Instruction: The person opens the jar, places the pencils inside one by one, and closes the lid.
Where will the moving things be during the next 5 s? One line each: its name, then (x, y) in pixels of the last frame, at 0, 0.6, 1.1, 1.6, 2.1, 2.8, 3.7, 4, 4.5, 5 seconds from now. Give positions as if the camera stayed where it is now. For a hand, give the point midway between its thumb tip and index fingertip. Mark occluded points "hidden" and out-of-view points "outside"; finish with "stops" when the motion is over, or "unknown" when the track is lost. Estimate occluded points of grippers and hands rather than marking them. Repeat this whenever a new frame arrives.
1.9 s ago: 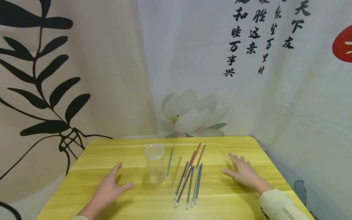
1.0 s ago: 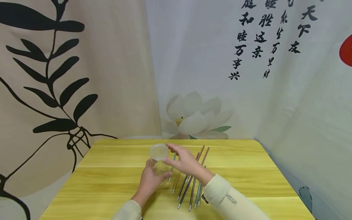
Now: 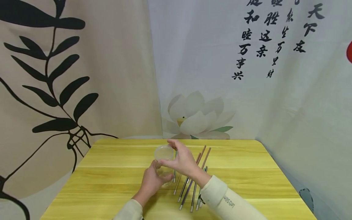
round translucent lid: (164, 153) (165, 155) (165, 157) (166, 157) (166, 156) (166, 156) (166, 156) (166, 156) (166, 156) (186, 147)
right hand: (160, 151) (157, 156) (157, 158) (159, 155) (163, 155) (163, 154) (160, 155) (161, 155) (159, 157) (178, 145)

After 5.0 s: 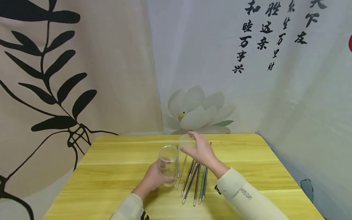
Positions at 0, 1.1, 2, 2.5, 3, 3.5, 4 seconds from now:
round translucent lid: (188, 142) (190, 161) (188, 161) (189, 161) (186, 155) (188, 148) (188, 147)
gold pencil: (181, 171) (181, 171) (187, 174) (191, 175) (192, 176) (192, 176) (189, 177)
purple pencil: (191, 183) (191, 183) (192, 184) (198, 187) (201, 188) stops
right hand: (180, 141) (185, 160) (184, 159) (186, 159) (180, 154) (187, 150) (185, 164)

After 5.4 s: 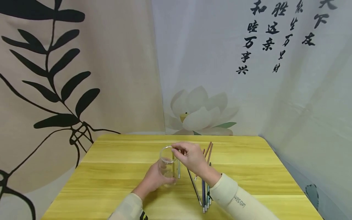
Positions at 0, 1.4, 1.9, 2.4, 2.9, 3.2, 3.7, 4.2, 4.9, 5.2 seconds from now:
black pencil: (194, 186) (194, 185) (193, 184) (189, 174) (188, 157) (187, 159) (185, 156) (185, 149) (176, 145) (172, 160)
right hand: (168, 148) (182, 166) (182, 166) (184, 157) (185, 145) (183, 149) (180, 148) (184, 134) (177, 138) (168, 149)

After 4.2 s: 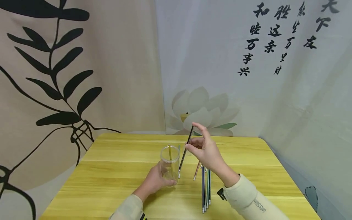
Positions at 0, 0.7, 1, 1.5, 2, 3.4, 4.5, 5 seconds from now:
black pencil: (186, 149) (178, 144) (173, 160) (172, 167) (172, 164) stops
red pencil: (198, 167) (198, 167) (198, 167) (198, 167) (198, 167) (187, 177) (173, 144) (177, 144)
right hand: (186, 134) (179, 138) (169, 148) (167, 156) (183, 153) (173, 189) (181, 134) (182, 135)

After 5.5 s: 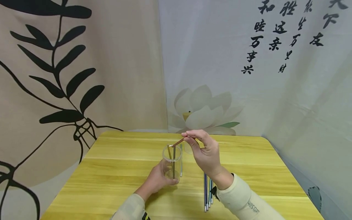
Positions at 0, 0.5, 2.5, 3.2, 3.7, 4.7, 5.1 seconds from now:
red pencil: (180, 141) (177, 156) (174, 161) stops
dark olive pencil: hidden hidden hidden (183, 141) (186, 135) (175, 154) (174, 168)
right hand: (182, 137) (174, 142) unknown

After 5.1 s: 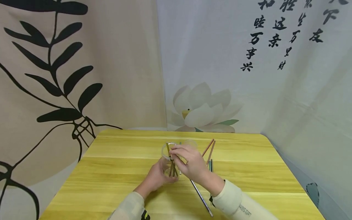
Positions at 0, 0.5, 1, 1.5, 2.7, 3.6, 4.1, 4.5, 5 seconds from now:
purple pencil: (199, 194) (199, 194) (199, 194) (199, 194) (179, 156) (194, 140) (197, 135) (173, 162) (174, 160)
right hand: (169, 154) (193, 172) (192, 179) (186, 181) (181, 143) (198, 130) (199, 129) (171, 154) (196, 156)

